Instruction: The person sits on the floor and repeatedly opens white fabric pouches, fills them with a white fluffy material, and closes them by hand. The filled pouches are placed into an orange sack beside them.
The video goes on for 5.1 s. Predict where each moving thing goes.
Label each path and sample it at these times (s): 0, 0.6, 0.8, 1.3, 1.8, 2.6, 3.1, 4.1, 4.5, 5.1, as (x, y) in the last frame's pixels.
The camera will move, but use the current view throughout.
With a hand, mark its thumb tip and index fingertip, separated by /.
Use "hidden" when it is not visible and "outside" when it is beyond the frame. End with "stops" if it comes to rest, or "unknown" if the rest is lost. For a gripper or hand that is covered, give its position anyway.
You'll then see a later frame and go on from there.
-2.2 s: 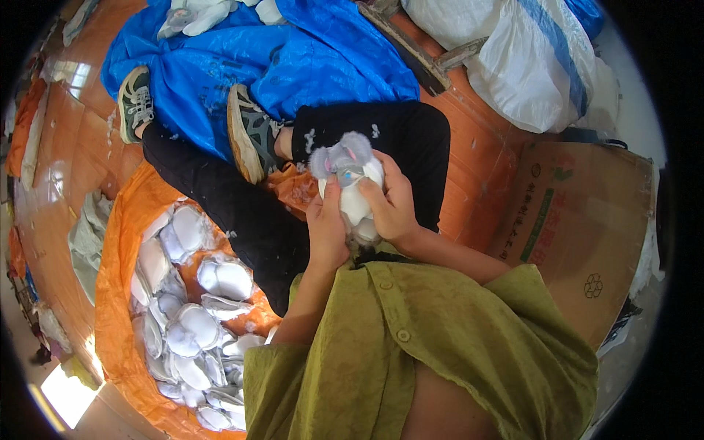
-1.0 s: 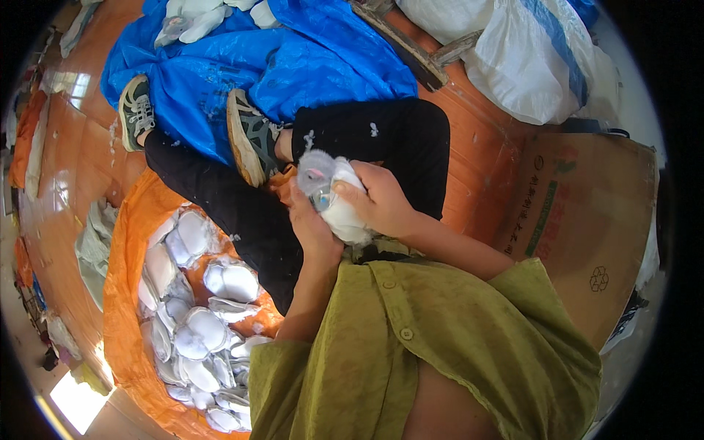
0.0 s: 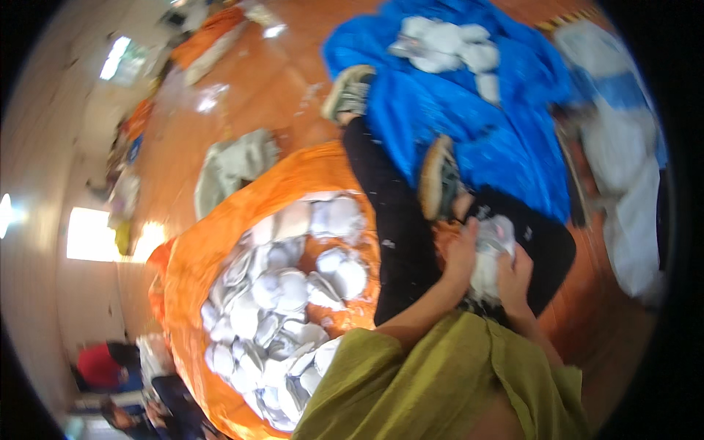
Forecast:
grey and white plush toy shell: (492, 253) (488, 240) (495, 242) (496, 248) (504, 221) (477, 241) (489, 250) (495, 232) (487, 238) (486, 249)
left hand: (472, 221)/(479, 233) (487, 238)/(480, 233) (490, 245)/(475, 233) (480, 227)/(498, 236) (504, 246)/(491, 225) (471, 240)/(464, 228) (486, 242)/(482, 233) (492, 244)/(482, 237) (474, 233)/(467, 228) (474, 248)/(470, 234)
right hand: (503, 254)/(497, 244) (507, 232)/(498, 235) (513, 238)/(504, 236) (516, 244)/(503, 241) (519, 224)/(515, 226) (485, 266)/(479, 245) (501, 252)/(492, 237) (498, 238)/(493, 228) (489, 242)/(489, 232) (490, 242)/(493, 236)

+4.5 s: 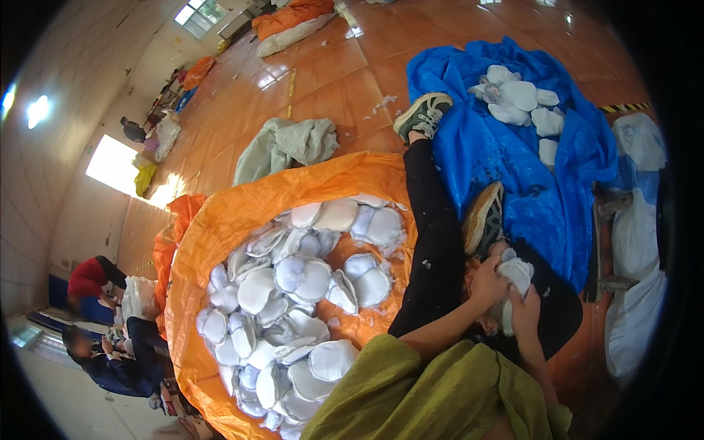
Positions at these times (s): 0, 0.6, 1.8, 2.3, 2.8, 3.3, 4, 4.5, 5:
grey and white plush toy shell: (514, 284) (512, 293) (512, 294) (522, 296) (512, 291) (521, 302) (518, 308) (520, 306) (522, 318)
left hand: (503, 276)/(499, 270) (502, 288)/(503, 275) (510, 287)/(507, 274) (516, 289)/(512, 283) (511, 308)/(516, 294) (525, 326)/(523, 305) (524, 335)/(516, 306) (513, 307)/(517, 289) (516, 317)/(528, 299)
right hand: (515, 288)/(516, 280) (518, 287)/(521, 283) (515, 285)/(522, 281) (530, 293)/(537, 283) (529, 299)/(536, 280) (529, 291)/(520, 287) (535, 287)/(519, 293) (523, 306)/(531, 298) (529, 306)/(530, 298)

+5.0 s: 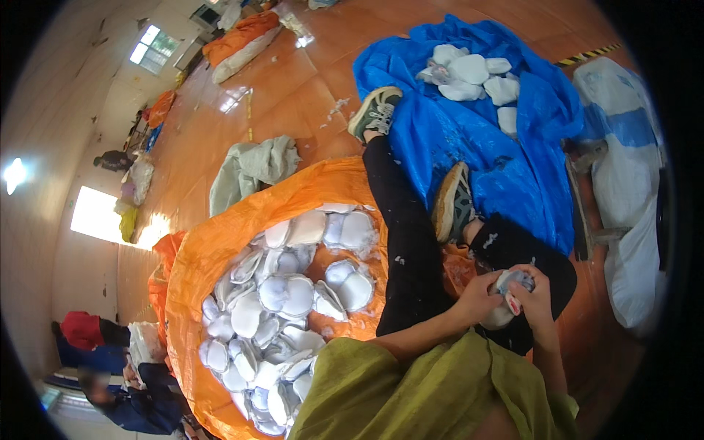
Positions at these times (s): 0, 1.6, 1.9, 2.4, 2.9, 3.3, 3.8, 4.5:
grey and white plush toy shell: (507, 297) (507, 300) (514, 297) (516, 294) (518, 298) (521, 292) (503, 308) (509, 294)
left hand: (501, 297)/(511, 276) (491, 294)/(500, 290) (497, 295)/(505, 289) (499, 294)/(512, 279) (507, 290)/(517, 279) (511, 285)/(517, 264) (503, 289)/(511, 278) (499, 277)/(500, 270)
right hand: (512, 284)/(513, 275) (507, 281)/(507, 272) (518, 278)/(516, 269) (511, 282)/(515, 271) (529, 277)/(522, 269) (524, 280)/(526, 270) (506, 301)/(506, 286) (527, 262)/(521, 270)

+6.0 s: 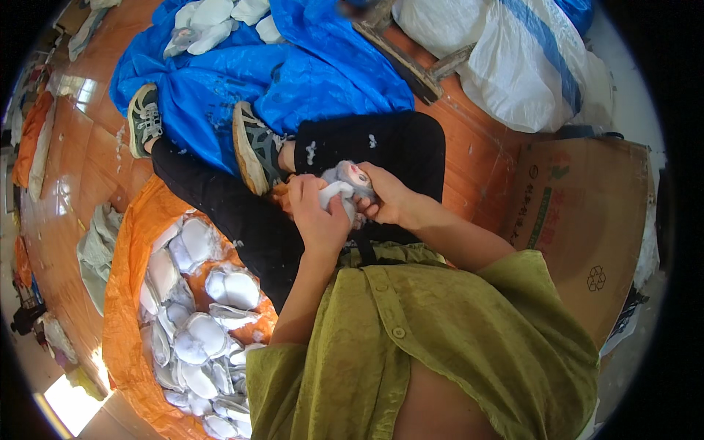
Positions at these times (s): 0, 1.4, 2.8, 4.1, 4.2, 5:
grey and white plush toy shell: (344, 191) (332, 179) (346, 178) (361, 165) (363, 171) (370, 177)
left hand: (333, 196)/(325, 188) (323, 210)/(315, 190) (343, 198)/(349, 187) (345, 191)/(337, 170) (349, 193)/(342, 173) (347, 198)/(346, 180)
right hand: (355, 164)/(344, 183) (382, 146)/(377, 152) (359, 195)/(371, 194) (363, 145)/(371, 136) (367, 144)/(365, 144) (370, 157)/(363, 150)

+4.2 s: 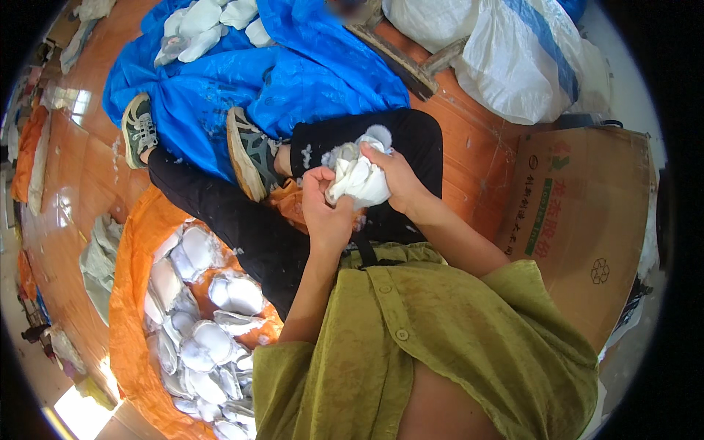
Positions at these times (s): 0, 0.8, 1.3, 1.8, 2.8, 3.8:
grey and white plush toy shell: (359, 172) (366, 179) (373, 187) (370, 178) (363, 176) (378, 196)
left hand: (345, 195)/(337, 176) (343, 201)/(342, 183) (366, 215)/(361, 192) (360, 208)/(344, 179) (357, 200)/(356, 183) (377, 236)/(375, 177)
right hand: (362, 144)/(360, 144) (365, 158)/(358, 151) (372, 155)/(353, 164) (364, 158)/(356, 140) (351, 160)/(354, 135) (360, 164)/(348, 161)

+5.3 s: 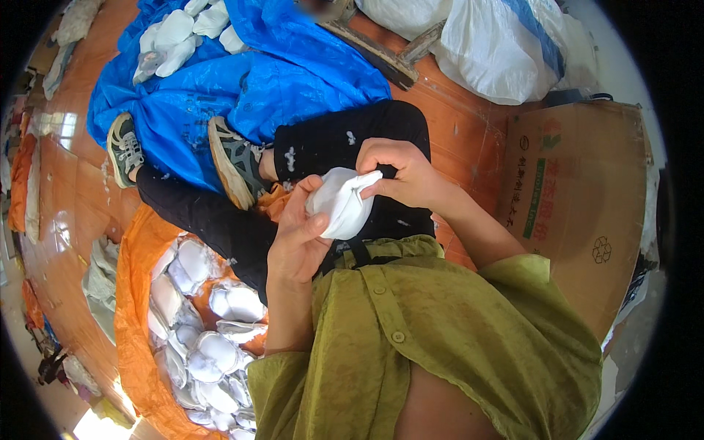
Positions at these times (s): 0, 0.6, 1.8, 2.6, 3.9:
grey and white plush toy shell: (342, 201) (346, 203) (349, 173) (325, 187) (348, 189)
left hand: (323, 216)/(322, 179) (326, 197)/(328, 167) (355, 186)/(356, 175) (305, 168)/(294, 159) (301, 171)/(303, 161)
right hand: (359, 199)/(371, 181) (363, 205)/(366, 179) (334, 151)/(333, 139) (334, 201)/(328, 184) (361, 186)/(350, 171)

